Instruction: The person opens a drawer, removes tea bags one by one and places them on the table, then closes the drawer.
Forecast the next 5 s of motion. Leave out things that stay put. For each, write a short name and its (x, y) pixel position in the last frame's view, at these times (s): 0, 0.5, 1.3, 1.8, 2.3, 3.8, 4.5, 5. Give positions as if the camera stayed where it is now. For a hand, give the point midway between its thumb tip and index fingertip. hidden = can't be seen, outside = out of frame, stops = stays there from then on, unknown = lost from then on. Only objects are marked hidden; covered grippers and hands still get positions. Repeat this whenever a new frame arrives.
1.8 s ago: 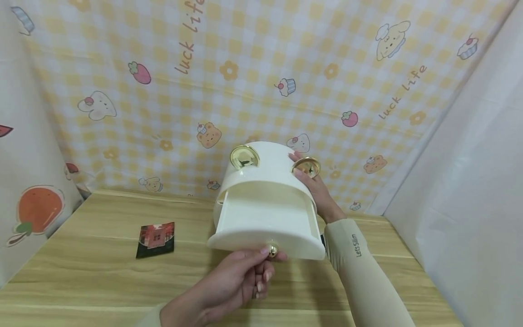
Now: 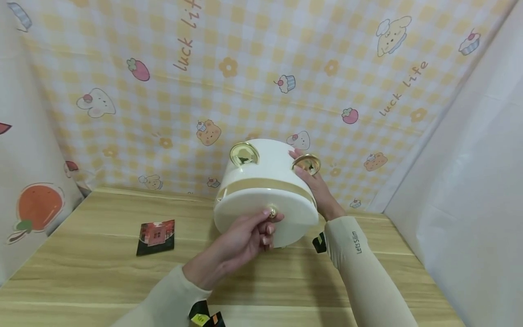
white rectangular drawer with gold knob: (286, 231) (286, 231) (286, 231) (286, 231) (286, 231) (263, 218) (262, 222) (262, 226)
left hand: (273, 215) (272, 209) (272, 203) (273, 202) (265, 206) (266, 223) (266, 228) (266, 235)

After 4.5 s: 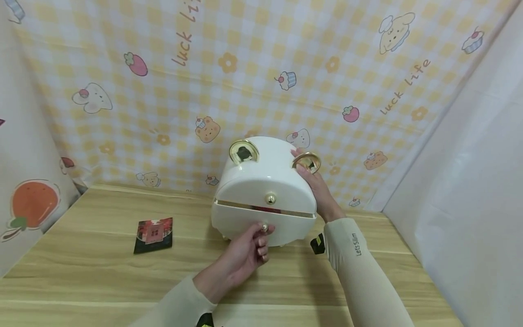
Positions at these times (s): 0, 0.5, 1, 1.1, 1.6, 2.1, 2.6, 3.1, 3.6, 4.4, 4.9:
white rectangular drawer with gold knob: (263, 223) (262, 227) (264, 235) (264, 236) (264, 244) (264, 250) (266, 262) (265, 274) (263, 277) stops
left hand: (266, 227) (265, 234) (266, 243) (267, 246) (268, 256) (268, 262) (271, 276) (268, 289) (268, 293) (270, 298) outside

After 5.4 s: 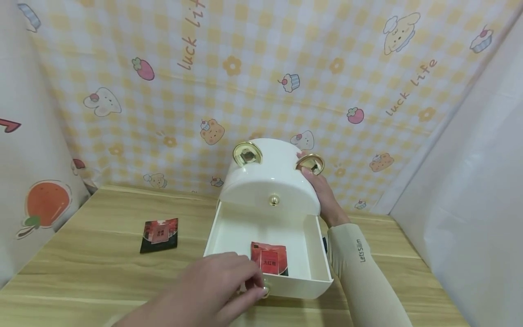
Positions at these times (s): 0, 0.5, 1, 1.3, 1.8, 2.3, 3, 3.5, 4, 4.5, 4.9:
red and black tea bag: (270, 259) (270, 259) (270, 259) (270, 259) (272, 261) (274, 258) (273, 254) (261, 240) (229, 220) (178, 216) (142, 219)
left hand: (260, 294) (248, 263) (253, 264) (256, 261) (261, 259) (263, 257) (260, 251) (245, 236) (214, 216) (159, 207) (127, 210)

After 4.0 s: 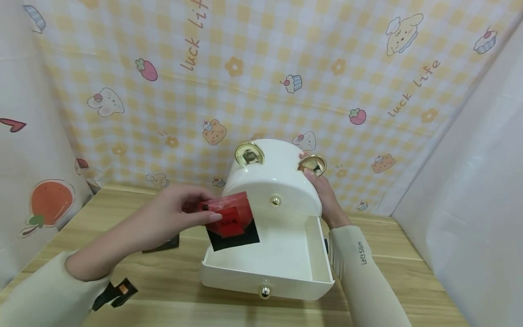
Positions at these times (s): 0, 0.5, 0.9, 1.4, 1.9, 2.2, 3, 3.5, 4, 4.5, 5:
red and black tea bag: (231, 221) (180, 216) (144, 219) (126, 231) (116, 240) (116, 240) (122, 238) stops
left hand: (216, 216) (162, 207) (130, 210) (113, 219) (105, 228) (108, 224) (117, 224) (114, 224) (147, 231) (185, 282) (215, 300)

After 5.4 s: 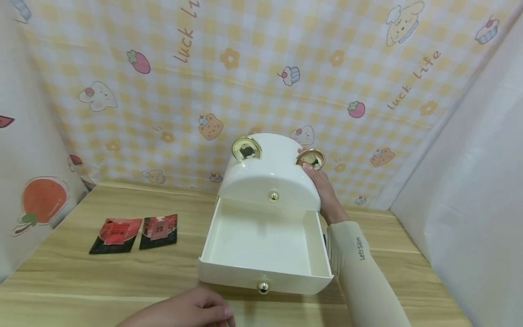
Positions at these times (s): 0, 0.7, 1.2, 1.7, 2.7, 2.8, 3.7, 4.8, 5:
white rectangular drawer with gold knob: (266, 275) (266, 275) (266, 276) (266, 276) (265, 268) (265, 266) (266, 248) (267, 231) (267, 229)
left hand: (228, 320) (262, 306) (269, 297) (270, 295) (268, 288) (269, 286) (266, 264) (269, 245) (269, 242)

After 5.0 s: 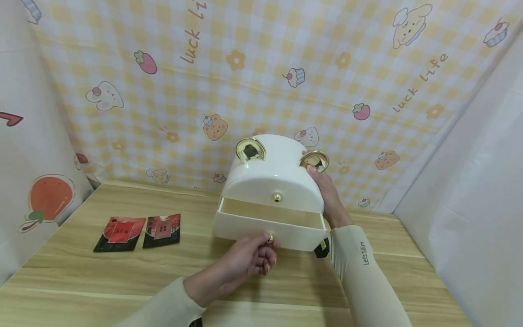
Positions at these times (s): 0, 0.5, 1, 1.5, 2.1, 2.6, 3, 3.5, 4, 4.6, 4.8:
white rectangular drawer with gold knob: (270, 230) (270, 223) (270, 219) stops
left hand: (272, 243) (272, 235) (272, 229) (273, 225) (273, 224) (257, 239) (262, 244) stops

